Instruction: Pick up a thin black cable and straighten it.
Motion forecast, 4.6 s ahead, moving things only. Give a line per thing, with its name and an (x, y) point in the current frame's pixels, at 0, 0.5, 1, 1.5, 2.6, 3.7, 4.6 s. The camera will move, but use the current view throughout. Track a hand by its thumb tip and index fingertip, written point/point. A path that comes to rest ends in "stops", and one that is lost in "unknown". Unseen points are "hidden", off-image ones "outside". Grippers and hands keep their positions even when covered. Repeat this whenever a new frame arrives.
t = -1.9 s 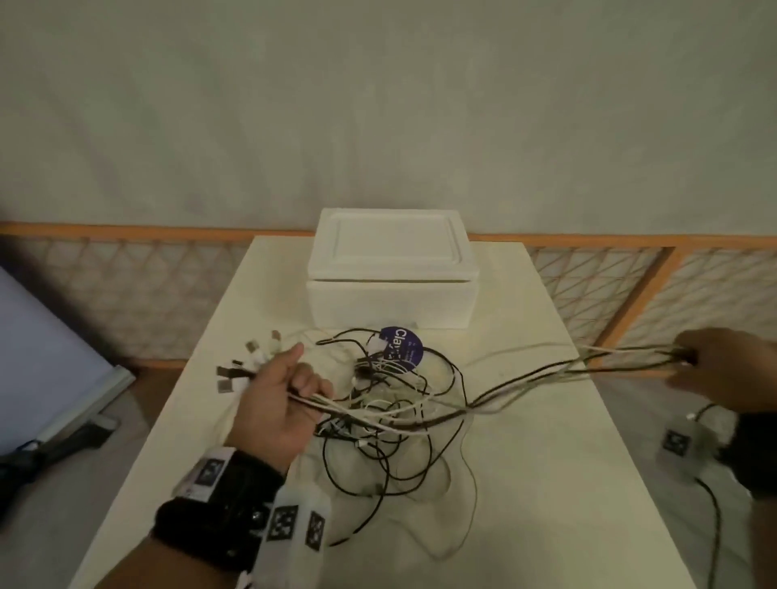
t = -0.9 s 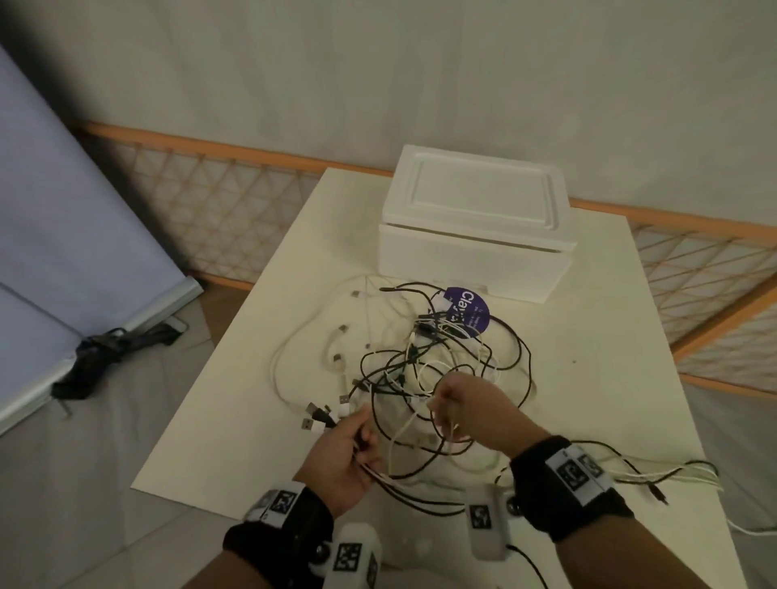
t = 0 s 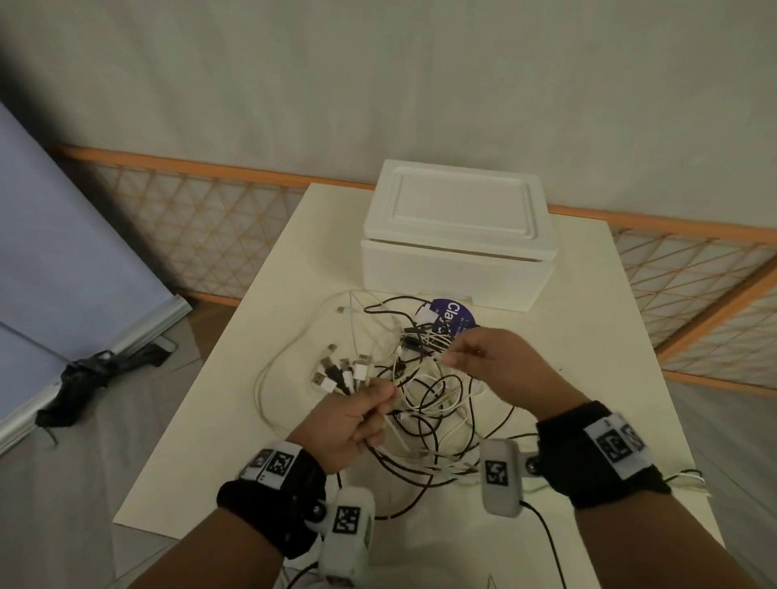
bundle of black and white USB cables: (401, 468) (402, 470) (391, 450) (390, 434) (394, 421) (389, 407) (370, 445)
thin off-white cable: (419, 368) (526, 337) (411, 378) (418, 359) (415, 367) (397, 406) (552, 399)
left hand: (391, 386)/(398, 396) (393, 400)/(399, 407) (399, 373)/(397, 369) (339, 349)/(353, 362) (357, 349)/(378, 357) (344, 345)/(358, 368) (279, 361)/(279, 393)
right hand: (438, 358)/(445, 366) (563, 331)/(553, 298) (430, 361)/(415, 383) (429, 341)/(424, 342) (420, 379)/(416, 381) (426, 415)/(414, 404) (601, 391)/(625, 423)

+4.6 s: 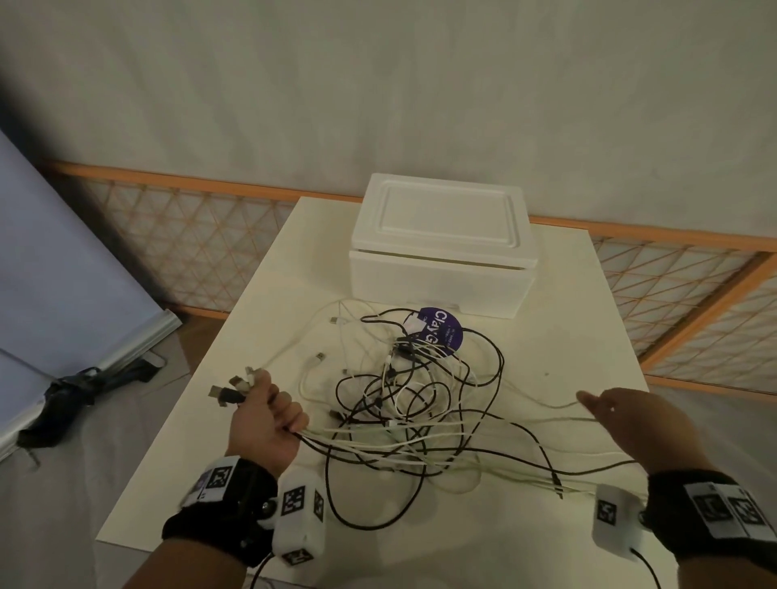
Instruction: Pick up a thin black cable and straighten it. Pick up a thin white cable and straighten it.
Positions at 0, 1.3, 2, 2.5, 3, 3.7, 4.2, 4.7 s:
bundle of black and white USB cables: (358, 452) (400, 450) (399, 399) (408, 393) (396, 508) (342, 486) (340, 422) (322, 402)
thin off-white cable: (534, 401) (476, 346) (634, 330) hidden hidden hidden hidden hidden
thin white cable: hidden hidden hidden hidden hidden (389, 411) (349, 333) (354, 370)
left hand: (267, 369)/(267, 401) (399, 354)/(401, 369) (361, 308)/(361, 322) (335, 290)/(331, 322) (290, 418)/(271, 439) (334, 392)/(332, 406) (358, 334)/(350, 347) (288, 294)/(278, 320)
right hand: (583, 393)/(607, 423) (485, 330)/(494, 334) (645, 341)/(650, 335) (463, 419)/(455, 411) (542, 493)/(546, 454) (397, 419)/(398, 423) (354, 367)/(353, 339) (402, 366)/(397, 370)

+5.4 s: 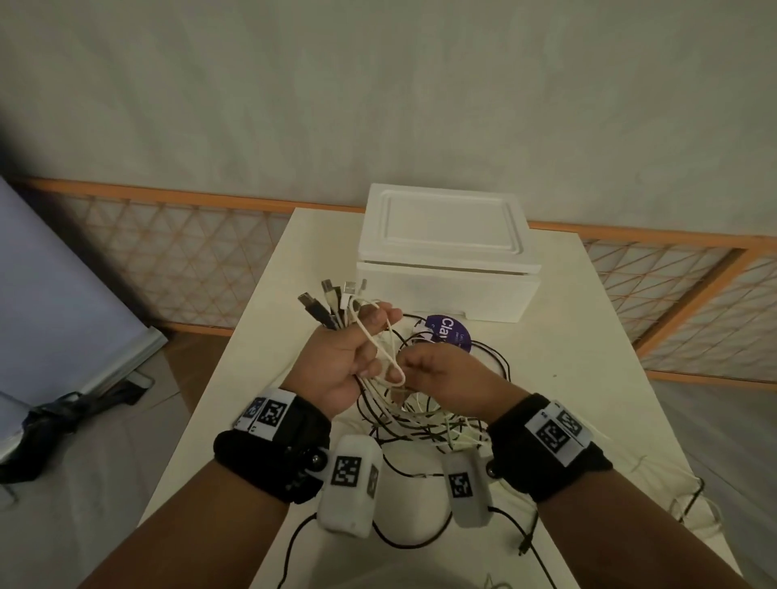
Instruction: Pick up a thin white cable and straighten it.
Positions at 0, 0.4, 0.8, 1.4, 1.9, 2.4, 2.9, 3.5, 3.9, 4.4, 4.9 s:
bundle of black and white USB cables: (382, 413) (370, 448) (377, 429) (393, 446) (387, 431) (390, 425) (398, 452) (390, 452) (375, 453) (368, 517) (351, 516)
thin white cable: (388, 362) (433, 330) hidden hidden hidden hidden hidden hidden hidden hidden hidden
thick black cable: (413, 545) (413, 545) (413, 545) (413, 545) (413, 545) (413, 545) (413, 545) (413, 545) (413, 545) (413, 545) (368, 488)
left hand: (381, 313)/(388, 313) (323, 332)/(321, 360) (383, 342)/(364, 366) (248, 386)/(249, 415) (373, 364)/(376, 398) (370, 369)/(380, 394) (411, 409)/(413, 408) (407, 406)/(421, 416) (356, 379)/(351, 411) (303, 443)/(290, 457) (312, 422)/(308, 460)
right hand: (390, 372)/(391, 384) (518, 302)/(508, 312) (383, 421)/(387, 375) (498, 462)/(513, 467) (388, 464)/(394, 439) (396, 449)/(407, 449) (383, 390)/(371, 382) (347, 382)/(329, 376) (384, 485)/(367, 407) (465, 435)/(472, 439) (395, 437)/(396, 440)

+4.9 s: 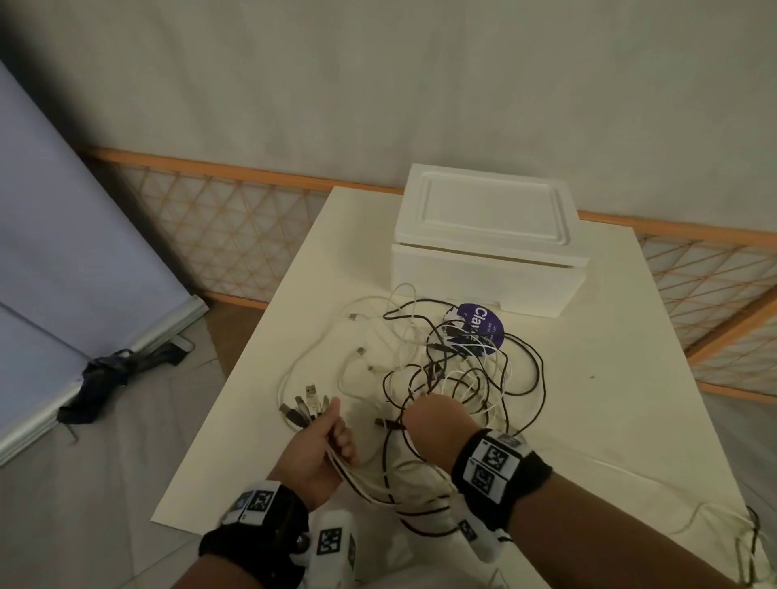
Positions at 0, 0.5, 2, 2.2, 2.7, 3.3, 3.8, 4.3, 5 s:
bundle of black and white USB cables: (370, 492) (407, 445) (365, 378) (361, 398) (354, 366) (377, 379) (385, 377) (388, 365) (388, 355)
thick black cable: (388, 468) (414, 388) (403, 351) (403, 376) (380, 238) (470, 335) (450, 315) (405, 264) (596, 321)
tangle of black and white cables: (455, 370) (465, 373) (442, 373) (436, 368) (429, 361) (391, 371) (420, 385) (432, 397) (426, 397)
left hand: (338, 398)/(332, 434) (378, 351)/(369, 373) (310, 273)/(300, 303) (386, 311)/(383, 325) (293, 244)/(345, 261) (411, 293)/(406, 302) (403, 294)/(404, 289) (402, 276)/(407, 263) (414, 260)/(411, 273)
right hand: (419, 421)/(420, 425) (465, 331)/(461, 332) (485, 357)/(490, 370) (445, 321)/(450, 330) (448, 314)/(453, 327) (405, 286)/(411, 274) (407, 298)/(421, 294) (406, 325)/(402, 323) (399, 307)/(394, 315)

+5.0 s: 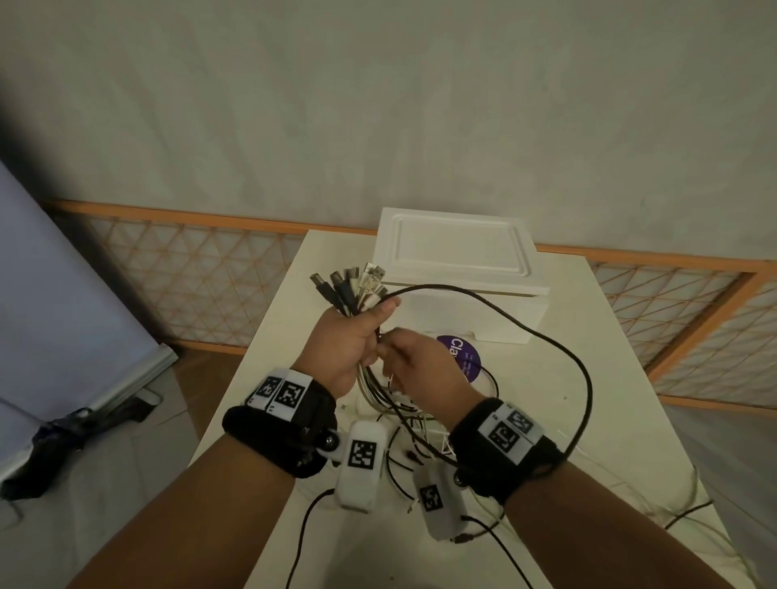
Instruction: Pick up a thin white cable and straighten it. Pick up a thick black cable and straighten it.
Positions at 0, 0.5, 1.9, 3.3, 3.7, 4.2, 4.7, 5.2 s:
bundle of black and white USB cables: (374, 391) (370, 394) (344, 434) (389, 409) (372, 395) (388, 404) (380, 390) (374, 401)
thick black cable: (559, 346) (558, 358) (500, 355) (504, 349) (499, 332) (541, 344) (539, 344) (530, 344)
tangle of black and white cables: (419, 425) (414, 418) (385, 405) (417, 348) (406, 336) (416, 354) (410, 347) (413, 366)
left hand: (394, 299)/(391, 310) (384, 312)/(397, 305) (352, 386)/(352, 392) (401, 346)/(406, 347) (381, 354)/(381, 356) (401, 356)/(401, 354) (385, 344)/(394, 344) (383, 352)/(390, 358)
right hand: (381, 344)/(377, 352) (376, 363)/(363, 355) (393, 420)/(408, 402) (385, 376)/(389, 370) (402, 391)/(411, 389) (404, 361)/(389, 351) (395, 359)/(397, 367) (454, 315)/(449, 318)

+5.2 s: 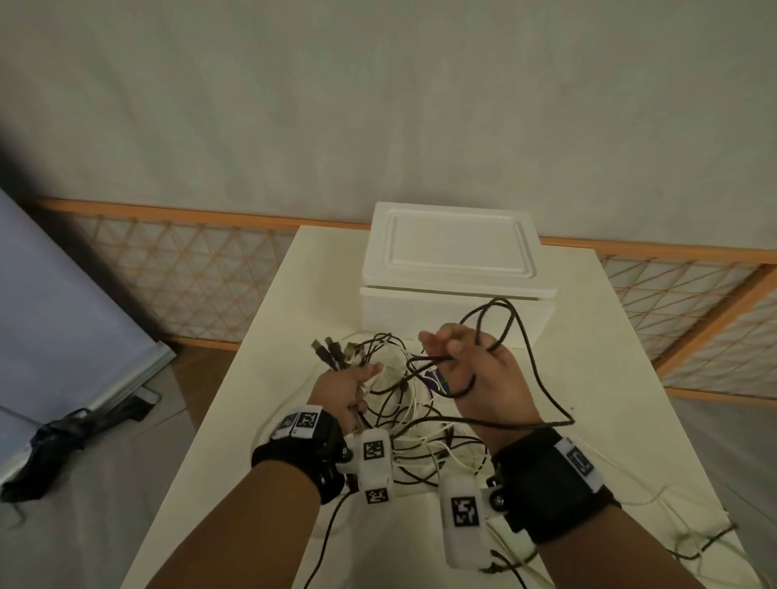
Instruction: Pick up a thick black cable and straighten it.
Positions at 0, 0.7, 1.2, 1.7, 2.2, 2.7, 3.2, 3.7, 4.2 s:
bundle of black and white USB cables: (364, 419) (356, 440) (376, 464) (358, 453) (359, 447) (356, 456) (353, 434) (354, 428) (355, 443)
thick black cable: (534, 364) (543, 360) (617, 456) (606, 472) (603, 476) (599, 469) (604, 468) (608, 468) (611, 473)
tangle of black and white cables: (401, 395) (380, 547) stops
left hand: (374, 364)/(382, 372) (327, 377)/(313, 383) (367, 368)/(359, 386) (360, 387)/(358, 409) (357, 393)/(356, 378) (364, 404)/(384, 392) (380, 430)/(383, 429) (376, 442)/(375, 444) (383, 417)/(375, 456)
right hand: (445, 340)/(442, 340) (568, 416)/(601, 381) (413, 417)/(405, 383) (374, 450)/(389, 460) (372, 453)/(372, 438) (381, 416)/(366, 383) (349, 416)/(352, 401) (342, 418)/(335, 386) (380, 394)/(352, 367)

